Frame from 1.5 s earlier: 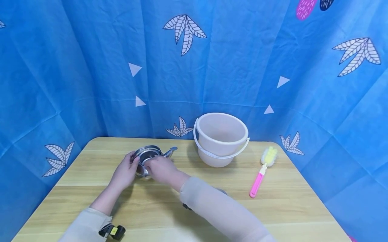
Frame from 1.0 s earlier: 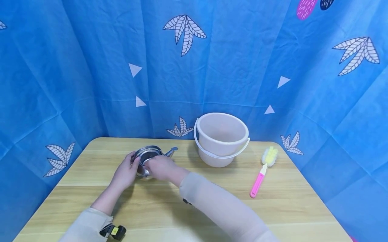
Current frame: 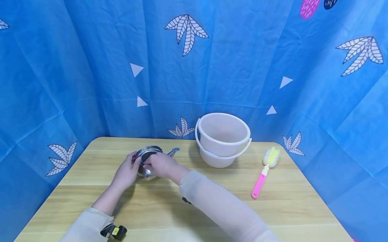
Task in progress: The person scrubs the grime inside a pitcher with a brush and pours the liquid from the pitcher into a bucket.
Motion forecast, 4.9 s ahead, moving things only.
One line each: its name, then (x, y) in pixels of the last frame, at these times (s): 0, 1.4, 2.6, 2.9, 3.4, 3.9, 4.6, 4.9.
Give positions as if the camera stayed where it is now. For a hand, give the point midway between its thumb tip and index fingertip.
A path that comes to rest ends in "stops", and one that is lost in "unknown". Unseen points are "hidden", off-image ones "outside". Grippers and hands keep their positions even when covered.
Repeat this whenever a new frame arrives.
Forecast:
small metal tea strainer cup: (149, 157) (149, 156) (150, 154) (151, 153) (151, 155) (153, 156) (157, 159) (159, 161)
right hand: (140, 169) (141, 165) (141, 161) (142, 160) (142, 161) (146, 164) (152, 170) (154, 172)

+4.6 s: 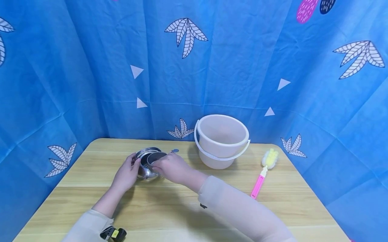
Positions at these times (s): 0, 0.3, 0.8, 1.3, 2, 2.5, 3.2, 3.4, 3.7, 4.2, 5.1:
small metal tea strainer cup: (156, 160) (158, 162) (162, 165) (166, 169) (174, 174) (178, 178) (182, 182) (183, 183) (184, 185) (187, 190) (191, 196)
right hand: (151, 171) (153, 173) (156, 177) (160, 182) (167, 185) (173, 189) (177, 194) (179, 196) (180, 199) (184, 203) (190, 210)

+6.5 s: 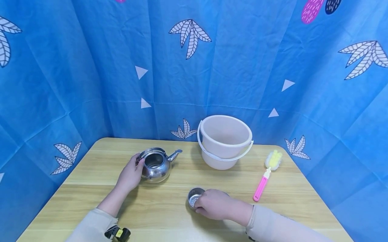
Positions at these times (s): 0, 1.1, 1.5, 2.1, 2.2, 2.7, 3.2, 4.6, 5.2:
right hand: (196, 214) (195, 211) (200, 207) (204, 201) (206, 200) (215, 192) (222, 183) (239, 169) (243, 168)

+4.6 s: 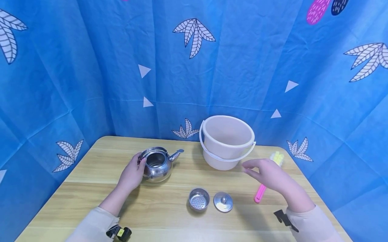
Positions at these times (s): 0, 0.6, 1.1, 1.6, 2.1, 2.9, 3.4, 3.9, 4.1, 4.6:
right hand: (241, 170) (245, 169) (249, 170) (253, 172) (256, 174) (260, 177) (261, 179) stops

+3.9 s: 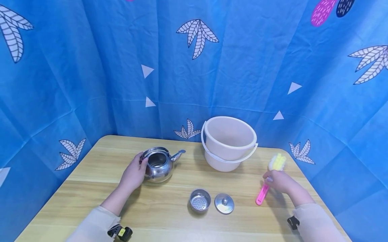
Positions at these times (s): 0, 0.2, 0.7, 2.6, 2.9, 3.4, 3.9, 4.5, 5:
right hand: (263, 182) (264, 182) (265, 182) (266, 184) (265, 184) (265, 186) (263, 183) (263, 179) (262, 171)

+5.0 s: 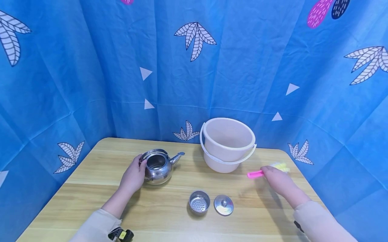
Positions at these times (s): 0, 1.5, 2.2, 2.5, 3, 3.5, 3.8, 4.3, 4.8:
sponge brush with pink handle: (268, 172) (267, 165) (264, 161) (261, 160) (260, 157) (257, 157) (256, 156) (251, 154) (241, 150)
right hand: (261, 172) (260, 166) (255, 164) (255, 163) (254, 160) (250, 159) (249, 157) (243, 155) (234, 151)

